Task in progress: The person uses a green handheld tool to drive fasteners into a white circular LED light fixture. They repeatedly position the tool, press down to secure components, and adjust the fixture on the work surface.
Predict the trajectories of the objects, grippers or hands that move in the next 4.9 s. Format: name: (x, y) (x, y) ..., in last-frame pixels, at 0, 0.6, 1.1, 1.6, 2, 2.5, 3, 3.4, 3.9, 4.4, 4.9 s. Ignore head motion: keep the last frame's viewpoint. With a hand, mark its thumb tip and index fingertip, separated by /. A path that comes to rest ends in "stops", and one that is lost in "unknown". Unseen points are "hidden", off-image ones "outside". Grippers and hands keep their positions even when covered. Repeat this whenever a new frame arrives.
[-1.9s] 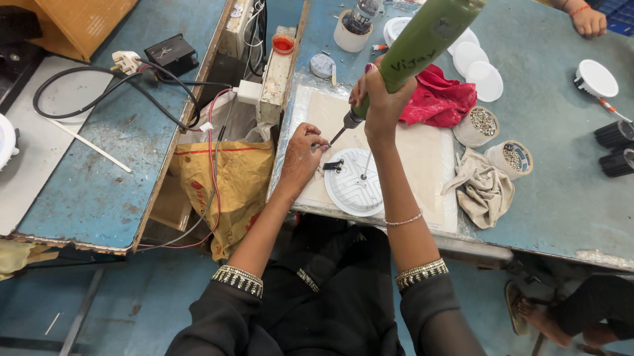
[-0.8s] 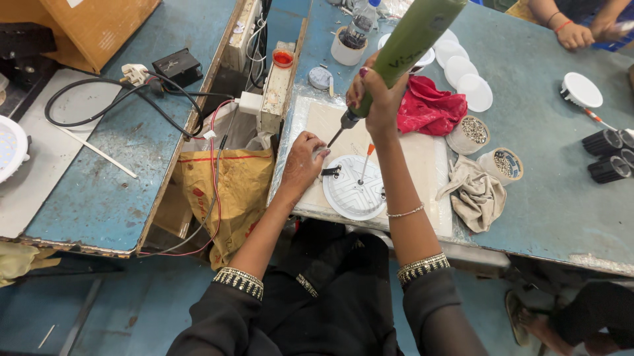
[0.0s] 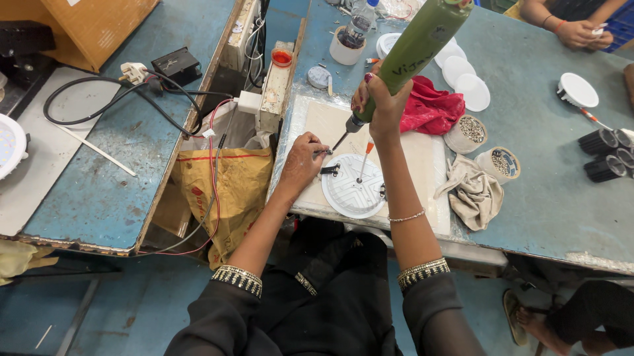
green electric screwdriver: (408, 57) (405, 62) (410, 67) (405, 64) (408, 58) (411, 23) (363, 3) stops
small black cable clamp with screws: (324, 152) (324, 152) (324, 152) (323, 152) (324, 151) (325, 148) (364, 192) (371, 185) (377, 187) (364, 185) (363, 188)
left hand: (325, 155)/(328, 149) (326, 154)/(328, 148) (326, 155)/(328, 149) (326, 154)/(327, 148) (325, 154)/(326, 149) (319, 150)/(320, 146) (356, 191)/(358, 186) (363, 181)/(358, 173) (367, 187)/(369, 179) (347, 210)/(364, 206) (349, 211)/(359, 209)
right hand: (371, 78)/(374, 74) (369, 79)/(373, 77) (375, 80)/(379, 78) (370, 79)/(374, 80) (368, 73)/(371, 73) (378, 59)/(399, 33) (372, 200)/(371, 191) (378, 191)/(378, 185) (381, 191)/(382, 186) (371, 190)/(372, 184) (366, 194)/(365, 188)

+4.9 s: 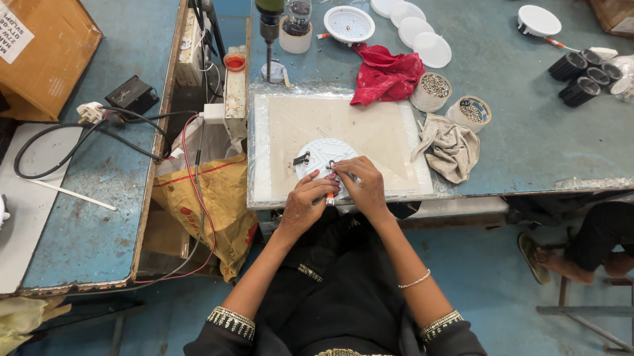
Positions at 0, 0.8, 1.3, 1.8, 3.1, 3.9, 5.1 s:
green electric screwdriver: (269, 8) (269, 8) (269, 8) (269, 8) (389, 74) (389, 71) (382, 74)
left hand: (327, 193)/(335, 188) (322, 172)/(323, 166) (325, 175)/(325, 169) (325, 175)/(326, 168) (326, 173)/(328, 167) (325, 174)/(325, 167) (319, 159)/(323, 150)
right hand: (338, 173)/(336, 167) (337, 171)/(333, 169) (336, 177)/(334, 175) (305, 2)/outside (395, 84)/(364, 72) (397, 79)/(362, 72) (389, 87)/(357, 78)

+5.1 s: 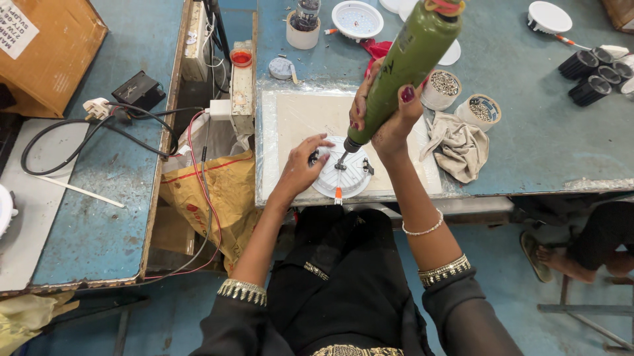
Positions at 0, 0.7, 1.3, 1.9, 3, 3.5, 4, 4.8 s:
green electric screwdriver: (401, 71) (405, 85) (433, 86) (427, 89) (408, 88) (415, 85) (413, 86) (405, 67)
right hand: (410, 86)/(375, 75) (408, 83)/(367, 80) (434, 80)/(388, 75) (424, 88)/(385, 78) (402, 102)/(377, 84) (411, 93)/(375, 84) (414, 97)/(381, 80) (414, 95)/(374, 82)

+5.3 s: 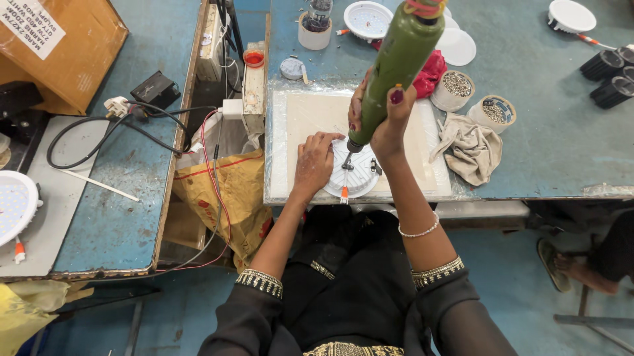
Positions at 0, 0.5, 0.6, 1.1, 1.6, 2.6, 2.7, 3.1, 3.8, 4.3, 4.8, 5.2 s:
green electric screwdriver: (393, 73) (400, 75) (403, 74) (403, 78) (405, 77) (415, 88) (420, 92) (393, 57) outside stops
white round LED fixture: (348, 168) (348, 168) (348, 168) (347, 167) (346, 168) (346, 167) (347, 168) (347, 168) (357, 151) (367, 23) stops
white round LED fixture: (10, 206) (10, 206) (10, 206) (10, 206) (10, 206) (10, 206) (10, 206) (10, 206) (10, 206) (10, 206) (10, 206) outside
left hand: (331, 149)/(341, 138) (331, 149)/(341, 138) (331, 150)/(341, 138) (331, 150)/(341, 137) (330, 150)/(340, 138) (329, 150)/(339, 137) (329, 149)/(340, 137) (328, 195)/(343, 177) (325, 136)/(324, 120) (318, 177)/(318, 161) (311, 173)/(312, 165) (57, 224)/(16, 226)
right hand: (401, 91)/(369, 80) (409, 88)/(375, 78) (410, 87)/(373, 80) (406, 91)/(372, 83) (407, 93)/(373, 86) (422, 105)/(380, 97) (420, 109)/(381, 98) (409, 65)/(372, 69) (370, 147)/(371, 132) (379, 14)/(381, 14) (382, 46)/(377, 41) (386, 164)/(381, 163)

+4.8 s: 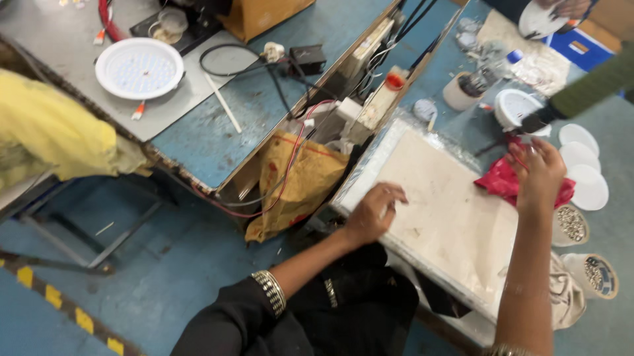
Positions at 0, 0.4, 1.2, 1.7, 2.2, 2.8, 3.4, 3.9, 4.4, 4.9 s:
green electric screwdriver: (592, 87) (592, 87) (592, 87) (592, 87) (563, 126) (574, 172) (567, 172) (564, 171) (568, 164) (562, 164)
white round LED fixture: (140, 68) (141, 64) (403, 220) (419, 225) (424, 226) (420, 219) (416, 215) (414, 215) (414, 216) (411, 219)
left hand: (390, 207)/(397, 202) (176, 95)/(152, 76) (368, 189)/(375, 191) (381, 237)/(368, 209) (426, 204)/(419, 198) (426, 198)/(417, 194) stops
right hand: (529, 149)/(527, 142) (456, 250)/(451, 244) (421, 244)/(418, 224) (482, 184)/(509, 172) outside (609, 203)/(537, 165) (596, 205)/(523, 167) (587, 203)/(516, 167) (591, 197)/(520, 158) (587, 205)/(524, 153)

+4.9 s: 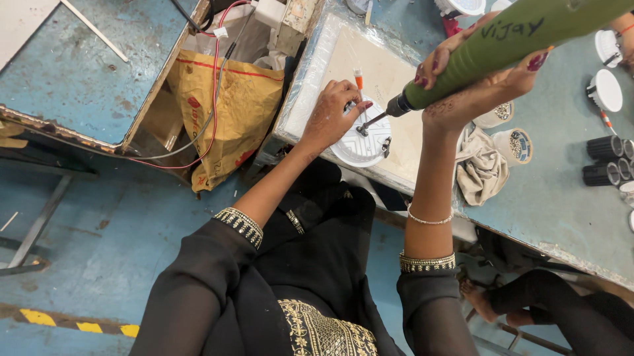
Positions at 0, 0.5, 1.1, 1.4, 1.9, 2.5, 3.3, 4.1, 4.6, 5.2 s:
green electric screwdriver: (500, 40) (504, 46) (510, 45) (505, 40) (519, 30) (532, 40) (518, 47) (514, 39) (512, 38) (547, 33)
left hand: (369, 105)/(359, 105) (369, 106)/(358, 106) (363, 118)/(360, 113) (360, 133)/(358, 126) (360, 131)/(359, 126) (358, 123)/(360, 114) stops
right hand: (542, 77)/(475, 27) (544, 79)/(475, 38) (542, 79)/(478, 40) (536, 74)/(473, 36) (558, 59)/(483, 28) (574, 71)/(493, 41) (556, 76)/(481, 43) (550, 74)/(476, 40) (551, 73)/(470, 41) (589, 67)/(510, 34)

